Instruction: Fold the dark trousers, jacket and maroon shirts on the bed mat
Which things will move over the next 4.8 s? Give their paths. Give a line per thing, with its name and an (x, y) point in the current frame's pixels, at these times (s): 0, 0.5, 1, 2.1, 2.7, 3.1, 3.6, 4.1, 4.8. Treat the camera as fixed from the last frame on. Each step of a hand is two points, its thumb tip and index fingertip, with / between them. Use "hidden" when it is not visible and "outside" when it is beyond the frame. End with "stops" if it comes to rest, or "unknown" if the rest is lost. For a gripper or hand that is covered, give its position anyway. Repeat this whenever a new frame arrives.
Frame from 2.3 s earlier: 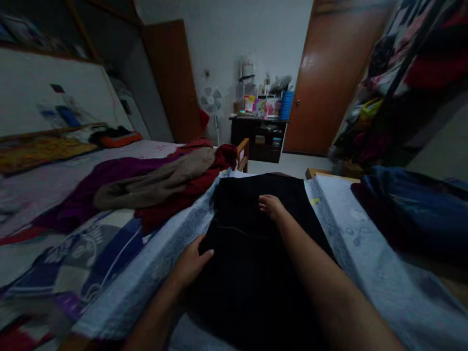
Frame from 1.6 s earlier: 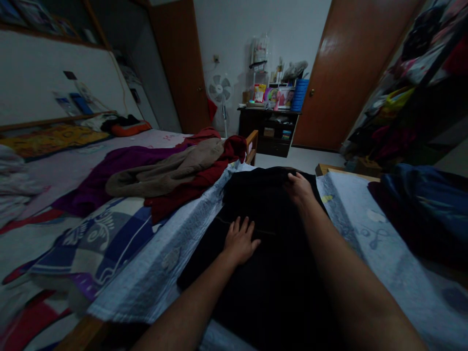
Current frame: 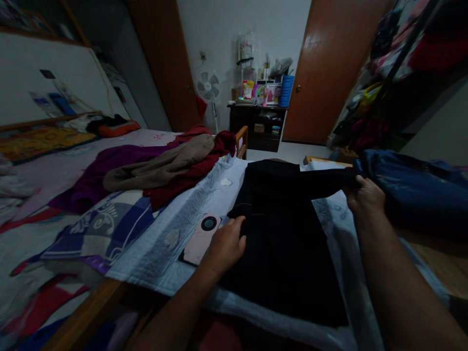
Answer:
black zip-pocket jacket: (278, 224) (281, 223) hidden (281, 223) (282, 224) (283, 224) (293, 232) (289, 233) (280, 226)
left hand: (242, 237)/(245, 219) (251, 255)/(255, 234) (260, 273)/(263, 247) (244, 246)/(241, 233) (244, 245)/(241, 234) (244, 245)/(240, 234) (261, 268)/(260, 251) (248, 280)/(258, 258) (239, 280)/(256, 261)
right hand: (355, 177)/(362, 174) (373, 176)/(381, 174) unknown

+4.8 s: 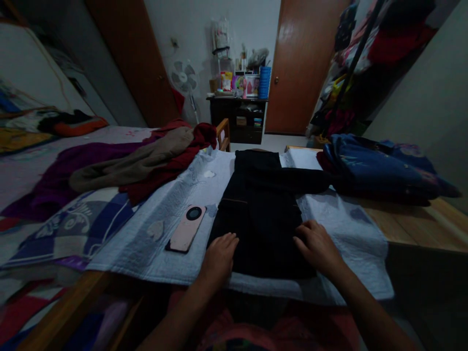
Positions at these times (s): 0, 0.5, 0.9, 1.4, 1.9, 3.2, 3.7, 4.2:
left hand: (225, 258)/(240, 240) (230, 248)/(243, 233) (234, 254)/(246, 245) (233, 241)/(241, 228) (246, 255)/(256, 246) (240, 235)/(246, 224) (235, 230)/(239, 221) (254, 244)/(259, 237)
right hand: (294, 238)/(291, 235) (257, 242)/(257, 226) (257, 232)/(254, 222) (276, 218)/(269, 214) (280, 214)/(273, 209) (252, 219)/(252, 201) (252, 216)/(250, 203) (257, 189)/(258, 192)

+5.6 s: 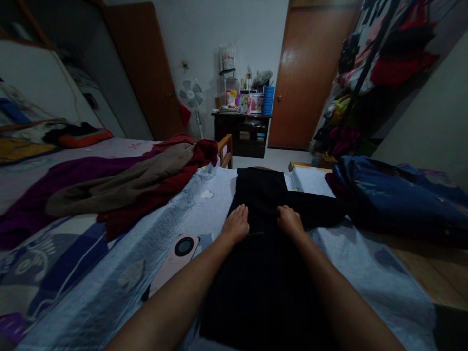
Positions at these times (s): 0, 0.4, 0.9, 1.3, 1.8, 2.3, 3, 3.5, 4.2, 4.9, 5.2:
black zip-pocket jacket: (263, 239) (263, 236) (261, 235) (256, 233) stops
left hand: (246, 221)/(247, 208) (246, 223)/(245, 207) (246, 224)/(246, 208) (238, 201)/(236, 197) (243, 193)/(235, 184) (240, 193)/(239, 183) (252, 190)/(251, 182) (255, 185)/(249, 177) (260, 185)/(253, 177) (253, 180)/(249, 173) (256, 186)/(249, 180)
right hand: (281, 217)/(276, 213) (270, 190)/(269, 190) (273, 196)/(278, 192) (278, 193)/(276, 191) (282, 189)/(280, 188) (287, 195)/(284, 192) (269, 196)/(268, 195) (273, 196)/(271, 194) (275, 196)/(273, 195) (275, 195)/(277, 190) (275, 195)/(277, 190)

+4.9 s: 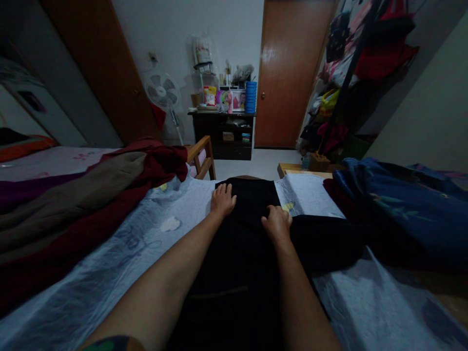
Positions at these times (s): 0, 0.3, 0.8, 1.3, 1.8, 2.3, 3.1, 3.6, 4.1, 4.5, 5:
black zip-pocket jacket: (245, 271) (243, 272) (244, 272) (243, 272) (248, 276) (252, 278) (252, 284) (254, 279) stops
left hand: (236, 196)/(231, 186) (240, 204)/(231, 195) (244, 213)/(233, 205) (247, 223)/(237, 210) stops
right hand: (265, 217)/(268, 209) (266, 218)/(267, 209) (263, 219)/(257, 214) (262, 219)/(260, 213) (263, 230)/(264, 221) (319, 221)/(324, 218) (336, 238)/(344, 250) (327, 245)/(327, 245) (326, 222)/(331, 227) (315, 237)/(318, 235) (321, 228)/(319, 227)

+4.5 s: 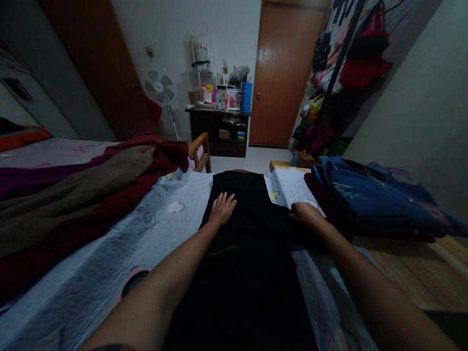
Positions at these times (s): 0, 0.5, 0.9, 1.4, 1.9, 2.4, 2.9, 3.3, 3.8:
black zip-pocket jacket: (243, 247) (243, 247) (242, 247) (242, 247) (242, 246) (244, 247) (243, 246) (242, 254) (237, 263)
left hand: (235, 202)/(233, 195) (237, 203)/(232, 194) (238, 205)/(232, 195) (238, 205)/(231, 194) (239, 204)/(233, 196) (237, 197)/(233, 188) (244, 204)/(243, 202) (261, 232)/(261, 219) (231, 186)/(245, 196)
right hand: (291, 215)/(293, 214) (295, 208)/(295, 208) (269, 207)/(276, 206) (276, 196)/(277, 199) (284, 208)/(286, 207) (298, 218)/(300, 215) (311, 210)/(312, 213) (292, 214)/(293, 221) (240, 270)/(238, 269)

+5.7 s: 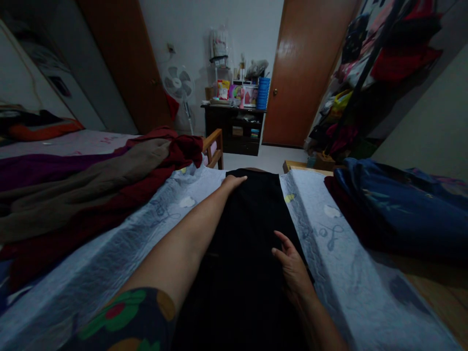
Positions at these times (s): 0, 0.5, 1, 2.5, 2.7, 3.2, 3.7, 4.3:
black zip-pocket jacket: (247, 255) (247, 253) (248, 255) (249, 272) stops
left hand: (247, 179)/(239, 182) (241, 180)/(238, 179) (245, 208)/(241, 204) (219, 332)/(208, 270) (227, 332)/(225, 281) (248, 347)/(240, 286) (232, 244)/(238, 235) (240, 234)/(238, 217)
right hand: (272, 248)/(274, 231) (271, 250)/(275, 232) (276, 246)/(277, 231) (262, 274)/(264, 250) (268, 264)/(273, 240) (241, 271)/(241, 246) (252, 233)/(248, 230) (246, 239)/(247, 223)

